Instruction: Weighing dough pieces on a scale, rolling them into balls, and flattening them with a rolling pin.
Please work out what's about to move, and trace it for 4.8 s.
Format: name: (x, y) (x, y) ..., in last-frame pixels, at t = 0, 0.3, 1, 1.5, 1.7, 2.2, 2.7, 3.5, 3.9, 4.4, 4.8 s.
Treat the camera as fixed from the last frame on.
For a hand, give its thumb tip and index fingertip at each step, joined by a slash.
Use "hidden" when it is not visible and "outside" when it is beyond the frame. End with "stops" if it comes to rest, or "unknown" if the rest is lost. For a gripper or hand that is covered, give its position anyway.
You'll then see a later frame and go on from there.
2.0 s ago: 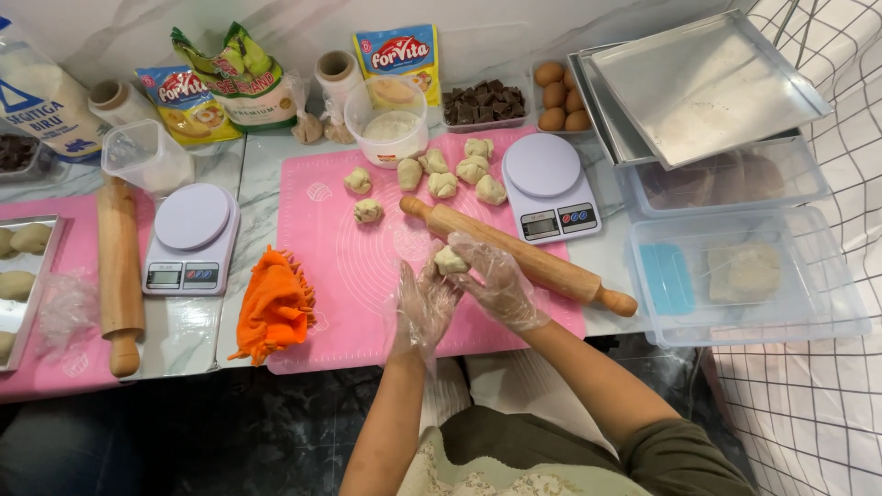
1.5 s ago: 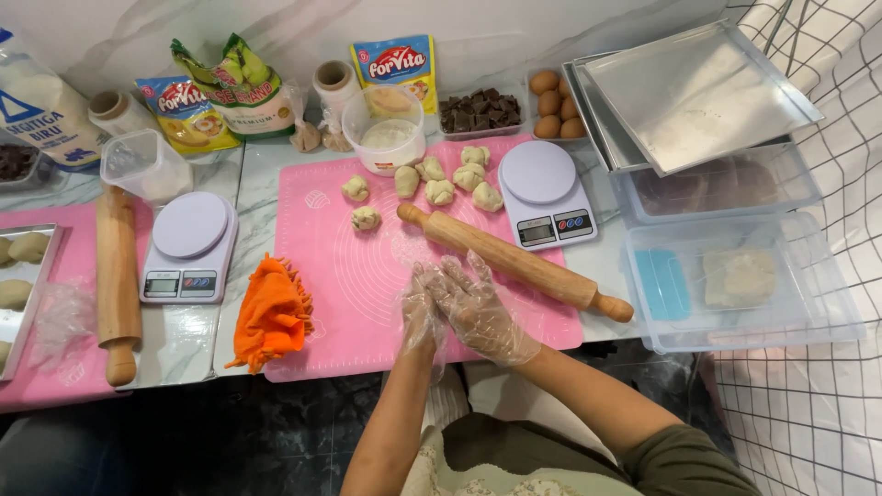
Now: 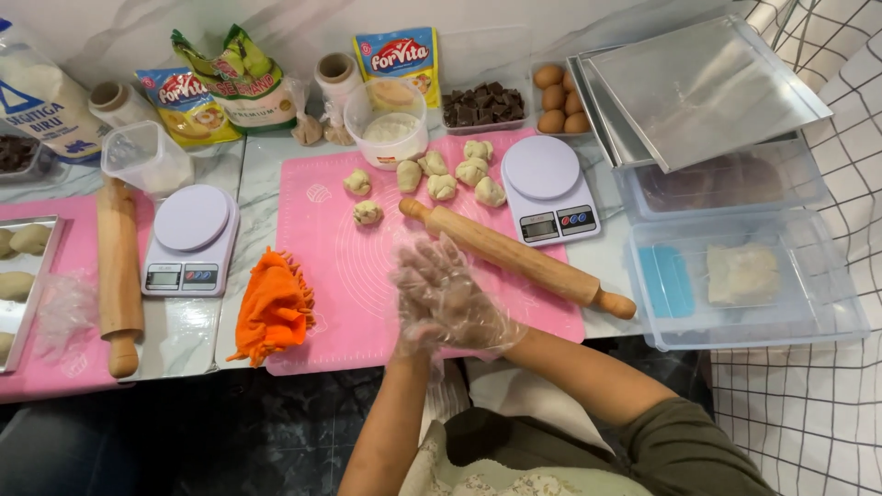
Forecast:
pale dough piece: (447, 284) (447, 281) (448, 272) (442, 283) (440, 286) (445, 268) (431, 280) (406, 276) (415, 286) stops
wooden rolling pin: (514, 256) (514, 256) (514, 256) (514, 256) (514, 256) (514, 256) (514, 256) (512, 256) (513, 257) (460, 240) (427, 281)
left hand: (400, 318)/(405, 266) (418, 318)/(405, 259) (418, 250)/(458, 240) (430, 257)/(443, 245) (428, 253)/(439, 256) (421, 252)/(447, 239) (417, 254)/(436, 254) (395, 262)/(405, 263) (401, 279)/(392, 260) (378, 291)/(369, 272) (372, 250)/(356, 229)
right hand: (418, 294)/(413, 255) (525, 339)/(436, 227) (449, 298)/(462, 269) (453, 295)/(444, 273) (474, 263)/(467, 245) (438, 281)/(443, 253) (442, 288)/(429, 267) (504, 261)/(507, 221) (511, 254)/(528, 218) (486, 235)/(510, 211) (442, 304)/(445, 260)

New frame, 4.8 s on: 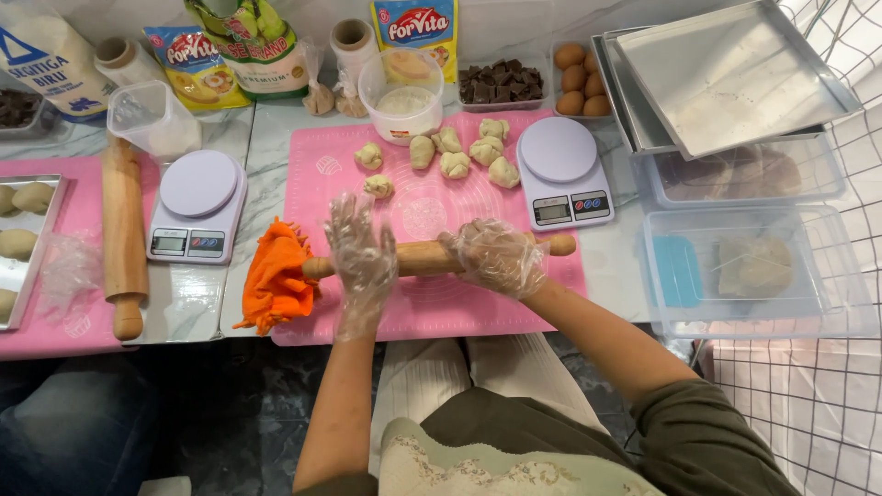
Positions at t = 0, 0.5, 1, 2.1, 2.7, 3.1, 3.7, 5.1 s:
pale dough piece: (430, 261) (430, 261) (430, 261) (430, 261) (447, 256) (447, 268) stops
wooden rolling pin: (440, 258) (441, 255) (443, 244) (466, 212) (496, 204) (454, 248) (449, 249) (447, 284)
left hand: (385, 224)/(370, 201) (403, 225)/(382, 193) (403, 212)/(384, 183) (408, 258)/(397, 236) (440, 254)/(430, 244) (377, 238)/(368, 229) (419, 212)/(395, 180) (412, 277)/(391, 249)
right hand: (452, 282)/(457, 238) (455, 267)/(477, 248) (459, 234)/(473, 218) (479, 255)/(500, 225) (509, 251)/(529, 218) (485, 270)/(490, 237) (463, 269)/(486, 240) (476, 306)/(473, 273)

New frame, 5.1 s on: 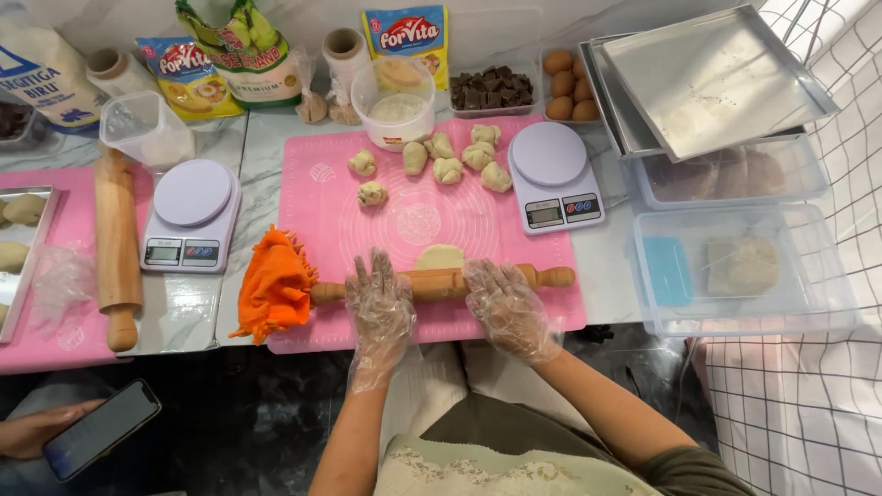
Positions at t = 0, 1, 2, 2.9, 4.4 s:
wooden rolling pin: (441, 285) (440, 260) (444, 257) (443, 273) (449, 247)
left hand: (406, 279)/(385, 252) (403, 242)/(379, 211) (410, 232)/(381, 204) (406, 259)/(388, 231) (424, 223)/(398, 192)
right hand: (470, 307)/(467, 274) (470, 268)/(468, 243) (469, 255)/(470, 238) (477, 292)/(472, 272) (475, 243)/(462, 223)

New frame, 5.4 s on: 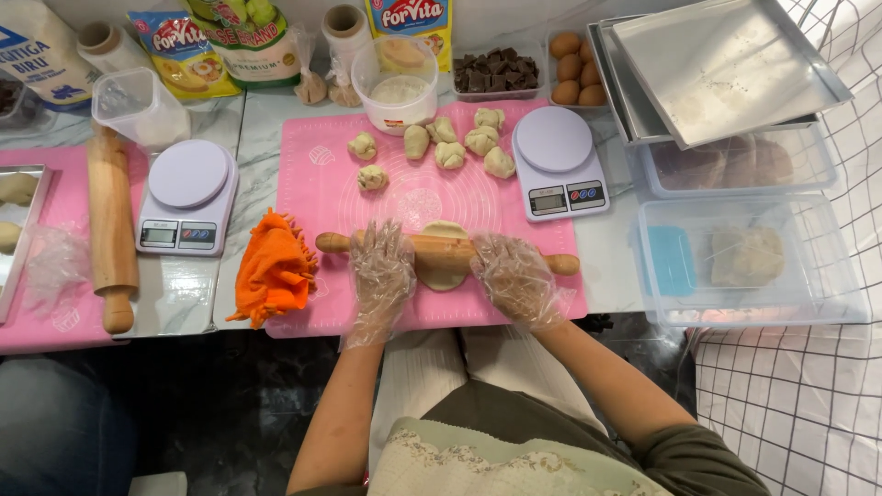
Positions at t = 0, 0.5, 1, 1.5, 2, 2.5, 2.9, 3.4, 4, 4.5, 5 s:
pale dough piece: (442, 258) (442, 258) (442, 258) (442, 258) (442, 258) (442, 258) (454, 258) (447, 272) (430, 210) (437, 208) (478, 199)
wooden rolling pin: (445, 254) (446, 277) (446, 247) (444, 239) (448, 277) (499, 201) (540, 197) (542, 206) (540, 204) (518, 199) (558, 185)
left hand: (406, 255)/(401, 227) (407, 287)/(393, 261) (410, 240)/(392, 212) (408, 226)/(393, 198) (409, 289)/(397, 263) (430, 239)/(426, 207) (446, 247)/(447, 233) (424, 270)/(421, 261) (391, 214)/(392, 219) (420, 203)/(412, 205) (453, 187)/(458, 186)
right hand: (480, 275)/(474, 255) (472, 301)/(474, 268) (461, 252)/(475, 223) (464, 240)/(475, 207) (475, 302)/(474, 263) (505, 260)/(524, 226) (537, 251)/(558, 222) (536, 257)/(557, 232) (530, 256)/(555, 226) (517, 253)/(537, 213) (552, 244)/(578, 212)

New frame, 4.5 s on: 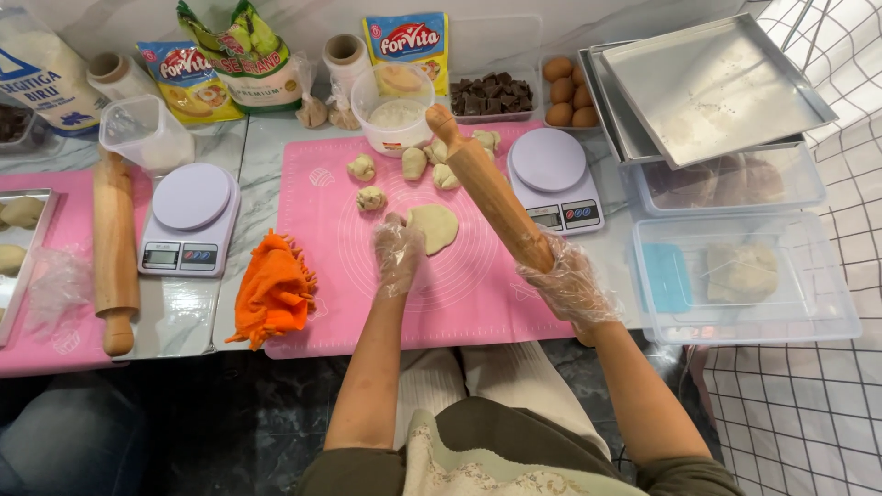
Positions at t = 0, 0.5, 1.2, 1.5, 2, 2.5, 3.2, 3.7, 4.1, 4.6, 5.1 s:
pale dough piece: (431, 229) (472, 220) (431, 275) stops
wooden rolling pin: (510, 220) (549, 207) (455, 252) (439, 267) (440, 251) (439, 264) (437, 292) (438, 277) (440, 250) (440, 248) (434, 277)
left hand: (415, 223)/(407, 226) (447, 208)/(453, 206) (332, 247)/(326, 245) (387, 237)/(372, 213) (403, 210)/(382, 178) (398, 236)/(379, 205) (392, 296)/(377, 272) (397, 269)/(375, 240) (404, 205)/(377, 179) (401, 202)/(374, 178) (387, 270)/(371, 240)
right hand: (509, 273)/(529, 234) (544, 264)/(569, 233) (481, 281)/(489, 245) (468, 291)/(470, 258) (448, 251)/(465, 239) (455, 258)/(471, 250) (452, 315)/(463, 277) (443, 280)/(459, 250) (456, 232)/(461, 205) (467, 231)/(462, 206) (439, 291)/(453, 261)

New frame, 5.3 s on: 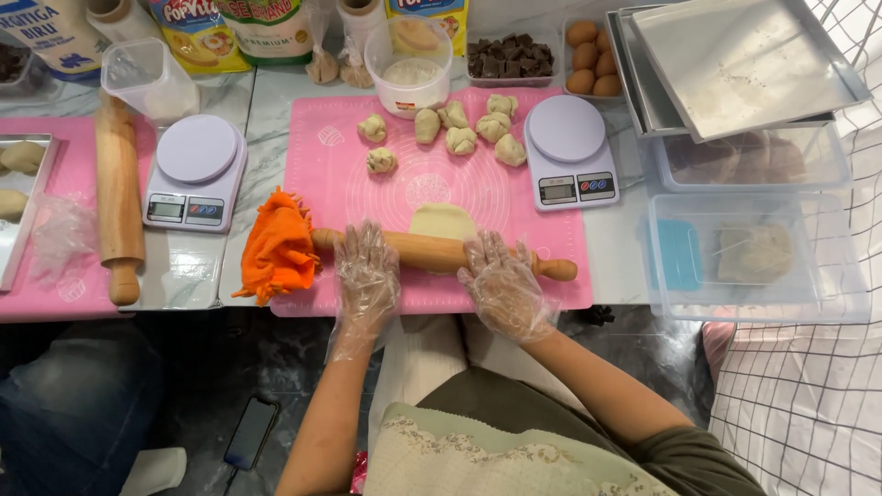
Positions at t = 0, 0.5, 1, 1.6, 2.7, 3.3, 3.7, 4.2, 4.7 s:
wooden rolling pin: (442, 255) (448, 229) (447, 219) (439, 256) (449, 216) (409, 219) (341, 210) stops
left hand: (393, 254)/(378, 230) (405, 204)/(383, 176) (410, 183)/(390, 150) (389, 255)/(375, 230) (371, 182)/(355, 160) (442, 211)/(378, 200) (358, 201)/(310, 190) (338, 188)/(321, 189) (362, 208)/(319, 182)
right hand: (450, 280)/(461, 247) (458, 231)/(472, 194) (456, 220)/(469, 187) (466, 287)/(467, 255) (467, 253)/(487, 217) (450, 264)/(460, 242) (470, 219)/(470, 207) (453, 228)/(462, 215) (456, 222)/(458, 213)

